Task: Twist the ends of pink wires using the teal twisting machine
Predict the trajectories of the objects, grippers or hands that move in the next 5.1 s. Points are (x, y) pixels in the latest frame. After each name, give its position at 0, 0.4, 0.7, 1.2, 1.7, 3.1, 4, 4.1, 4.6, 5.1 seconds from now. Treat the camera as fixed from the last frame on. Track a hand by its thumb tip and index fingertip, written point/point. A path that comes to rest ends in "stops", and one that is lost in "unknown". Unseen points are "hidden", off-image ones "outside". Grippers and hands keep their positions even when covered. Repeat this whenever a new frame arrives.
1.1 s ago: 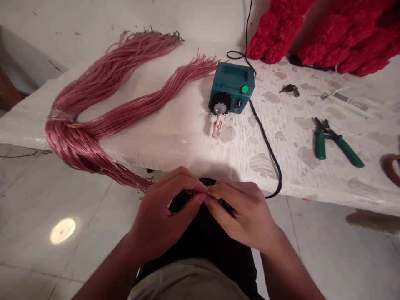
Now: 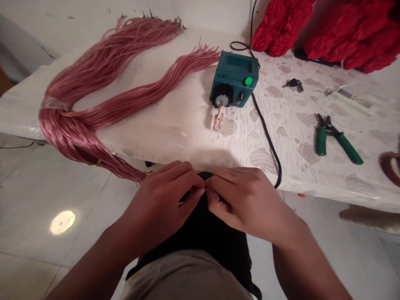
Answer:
single pink wire: (205, 187) (206, 185) (204, 187) (204, 186) (194, 188) (203, 195) (190, 221) (190, 222) (209, 189) (185, 205)
left hand: (198, 185)/(201, 193) (197, 184)/(203, 192) (196, 185)/(204, 193) (198, 184)/(205, 192) (197, 179)/(202, 189) (193, 196)/(189, 205) (201, 199)/(194, 199) (204, 200)/(195, 199) (202, 187)/(211, 196) (198, 184)/(199, 200)
right hand: (213, 188)/(218, 200) (217, 185)/(214, 198) (216, 187)/(209, 195) (216, 186)/(215, 201) (211, 183)/(208, 193) (197, 202)/(208, 209) (213, 195)/(208, 213) (212, 196)/(209, 213) (219, 188)/(214, 202) (207, 190)/(214, 203)

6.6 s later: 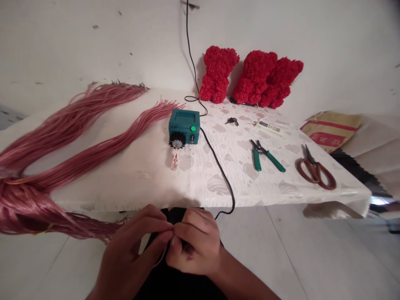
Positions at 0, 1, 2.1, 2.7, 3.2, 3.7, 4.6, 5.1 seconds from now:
single pink wire: (162, 254) (162, 255) (169, 231) (158, 246) (149, 252) (182, 214) (183, 237) (181, 240)
left hand: (161, 228)/(168, 233) (167, 226)/(167, 237) (170, 226)/(170, 235) (149, 214)/(148, 229) (124, 204)/(128, 214) (177, 220)/(183, 222) (177, 238)/(179, 247) (177, 241)/(175, 256)
right hand: (179, 232)/(174, 243) (178, 233)/(175, 242) (178, 221)/(176, 233) (185, 214)/(181, 229) (203, 206)/(199, 219) (189, 212)/(186, 226) (187, 237)/(191, 244) (183, 240)/(191, 247)

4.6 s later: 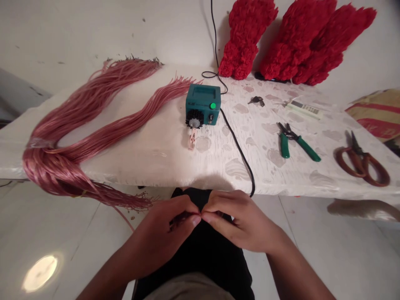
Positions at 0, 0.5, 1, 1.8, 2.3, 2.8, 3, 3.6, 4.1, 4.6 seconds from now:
single pink wire: (199, 215) (197, 218) (162, 257) (184, 247) (184, 258) (191, 249) (192, 251) (194, 252) (161, 208) (179, 179)
left hand: (193, 215)/(195, 224) (193, 218)/(191, 231) (192, 221)/(193, 233) (190, 220)/(191, 230) (189, 225)/(187, 241) (190, 224)/(185, 238) (192, 225)/(188, 240) (193, 228)/(189, 240) (166, 171)/(166, 184) (177, 164)/(179, 174)
right hand: (205, 216)/(208, 223) (200, 219)/(208, 226) (200, 220)/(207, 228) (198, 221)/(203, 229) (197, 224)/(205, 231) (195, 226)/(207, 234) (196, 228)/(210, 237) (198, 229)/(209, 239) (230, 183)/(233, 201) (209, 142)/(205, 141)

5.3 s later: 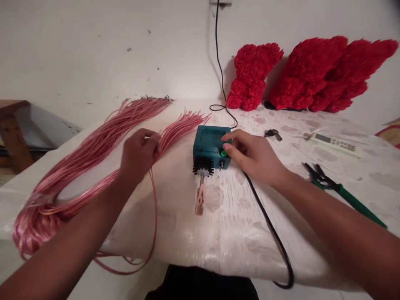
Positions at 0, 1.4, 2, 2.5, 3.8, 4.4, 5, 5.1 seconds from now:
single pink wire: (154, 217) (165, 202) (169, 200) (172, 199) (150, 246) outside outside outside
left hand: (158, 139)/(158, 142) (186, 164)/(186, 171) (191, 160)/(189, 171) (191, 160)/(189, 171) (170, 189)/(170, 202) outside outside outside
right hand: (227, 147)/(224, 144) (224, 152)/(222, 146) (224, 153)/(222, 146) (225, 153)/(222, 146) (236, 146)/(232, 143) outside outside outside

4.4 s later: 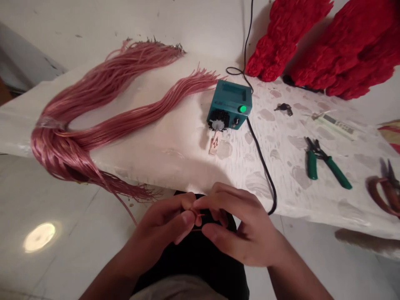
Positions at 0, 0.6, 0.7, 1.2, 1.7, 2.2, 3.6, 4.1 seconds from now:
single pink wire: (198, 218) (197, 231) (198, 232) (198, 232) (201, 235) (197, 236) (200, 230) (200, 191)
left hand: (194, 212)/(193, 229) (194, 221)/(189, 242) (195, 222)/(190, 243) (195, 224)/(211, 215) (197, 223)/(205, 223) (200, 239)/(198, 237) (196, 228)/(195, 243) (194, 180)/(195, 190)
right hand: (204, 225)/(195, 212) (202, 226)/(196, 227) (202, 226)/(199, 228) (205, 220)/(206, 229) (205, 220)/(206, 230) (199, 238)/(199, 248) (207, 225)/(204, 235) (228, 145)/(219, 140)

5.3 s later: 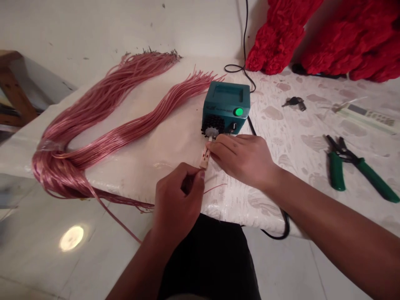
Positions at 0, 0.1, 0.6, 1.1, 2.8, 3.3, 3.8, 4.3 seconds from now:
single pink wire: (208, 190) (207, 191) (208, 191) (210, 199) hidden (196, 254) (188, 268) (204, 255)
brown-handled scissors: outside outside outside outside outside outside hidden (228, 278)
right hand: (213, 147)/(210, 148) (214, 147)/(210, 149) (215, 146)/(210, 147) (236, 129)/(233, 113) (354, 151)/(349, 147) unknown

